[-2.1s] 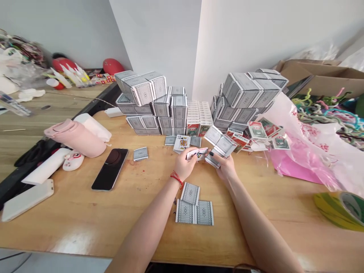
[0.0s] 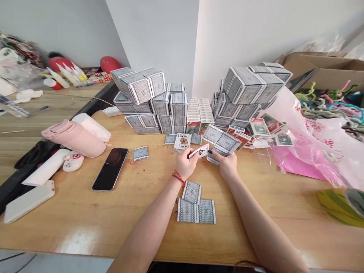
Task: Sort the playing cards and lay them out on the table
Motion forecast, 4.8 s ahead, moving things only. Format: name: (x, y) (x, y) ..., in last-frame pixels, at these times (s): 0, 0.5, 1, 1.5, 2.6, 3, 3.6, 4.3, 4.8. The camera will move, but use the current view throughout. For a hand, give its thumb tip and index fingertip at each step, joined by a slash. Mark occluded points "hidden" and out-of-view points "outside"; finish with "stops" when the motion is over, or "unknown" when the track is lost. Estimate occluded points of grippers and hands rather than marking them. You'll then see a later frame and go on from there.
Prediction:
panel of taped playing cards: (221, 144) (221, 143) (221, 144) (221, 144) (222, 142) (222, 142) (215, 144) (212, 147) (212, 147)
right hand: (211, 152)/(216, 145) (212, 151)/(217, 145) (212, 151)/(217, 145) (212, 151)/(216, 145) (213, 151)/(216, 146) (213, 151)/(216, 146) (209, 153)/(213, 146) (210, 153)/(210, 147) (209, 154)/(209, 149)

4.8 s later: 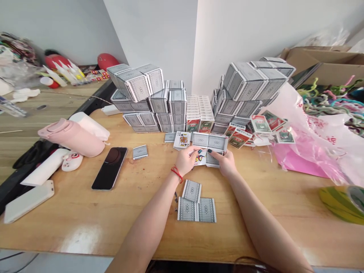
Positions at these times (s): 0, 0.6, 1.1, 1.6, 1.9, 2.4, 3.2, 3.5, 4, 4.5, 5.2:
single playing card (joker): (199, 156) (199, 152) (201, 153) (201, 153) (201, 153) (201, 153) (192, 147) (195, 145) (189, 150) stops
panel of taped playing cards: (212, 146) (215, 143) (214, 143) (214, 143) (214, 143) (214, 143) (210, 155) (204, 161) (201, 163) (198, 161) (198, 163)
left hand: (200, 152)/(202, 152) (199, 151)/(199, 153) (201, 152)/(202, 154) (200, 151)/(202, 153) (200, 151)/(203, 152) (202, 151)/(204, 151) (193, 150)/(194, 146) (188, 141)/(196, 139) (194, 153)/(195, 147) (194, 152)/(192, 145) (194, 153)/(193, 145)
right hand: (209, 152)/(209, 147) (214, 149)/(213, 144) (213, 149)/(213, 143) (212, 149)/(213, 146) (212, 149)/(213, 147) (213, 149)/(214, 144) (223, 142)/(208, 146) (211, 153)/(206, 149) stops

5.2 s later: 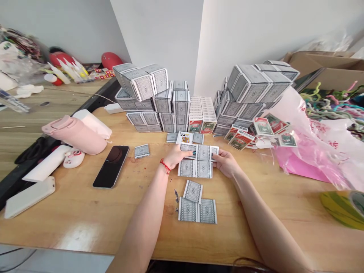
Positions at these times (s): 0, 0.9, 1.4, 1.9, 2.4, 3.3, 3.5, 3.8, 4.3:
left hand: (196, 154)/(195, 145) (194, 149)/(194, 143) (193, 148)/(193, 142) (194, 148)/(193, 141) (193, 146)/(194, 140) (194, 146)/(193, 142) (194, 146)/(193, 142) (194, 147)/(194, 142) (198, 153)/(198, 150)

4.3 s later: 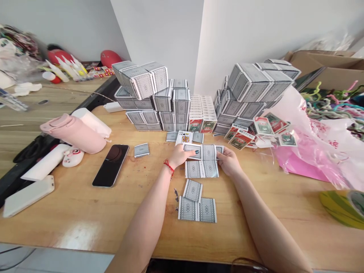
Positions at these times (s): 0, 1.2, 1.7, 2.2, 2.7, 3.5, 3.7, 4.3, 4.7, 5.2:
single playing card (joker): (192, 152) (195, 151) (196, 150) (196, 151) (196, 150) (195, 148) (195, 148) (195, 144) (194, 141) (194, 140)
left hand: (198, 152)/(198, 149) (200, 147)/(202, 151) (197, 143)/(194, 154) (198, 145)/(195, 155) (198, 145)/(199, 150) (195, 144)/(196, 146) (195, 144)/(196, 145) (190, 140)/(190, 147) (189, 139)/(191, 143) (191, 139)/(193, 139)

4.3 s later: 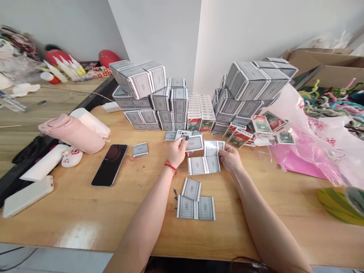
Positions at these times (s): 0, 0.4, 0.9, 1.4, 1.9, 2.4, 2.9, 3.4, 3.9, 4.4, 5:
left hand: (188, 139)/(189, 146) (187, 138)/(190, 142) (189, 139)/(191, 138) (192, 141)/(193, 141) (194, 143)/(193, 148) (193, 143)/(191, 151) (192, 144)/(191, 153) (192, 143)/(190, 152) (192, 143)/(190, 153) (192, 144)/(191, 152) (193, 144)/(195, 145)

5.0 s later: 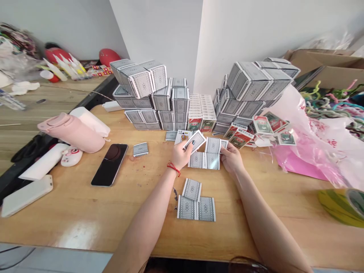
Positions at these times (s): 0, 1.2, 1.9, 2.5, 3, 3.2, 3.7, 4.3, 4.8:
single playing card (joker): (195, 141) (191, 141) (195, 141) (198, 144) (200, 147) (201, 148) (202, 149) (189, 146) (189, 145)
panel of taped playing cards: (209, 155) (205, 158) (205, 161) (205, 163) (205, 167) (205, 167) (206, 168) (205, 164) (207, 163)
left hand: (194, 144)/(196, 145) (190, 141)/(190, 142) (195, 143)/(196, 143) (196, 145)/(196, 150) (199, 148)/(193, 156) (199, 149)/(197, 154) (201, 149)/(198, 156) (189, 146)/(188, 147) (189, 145)/(188, 146)

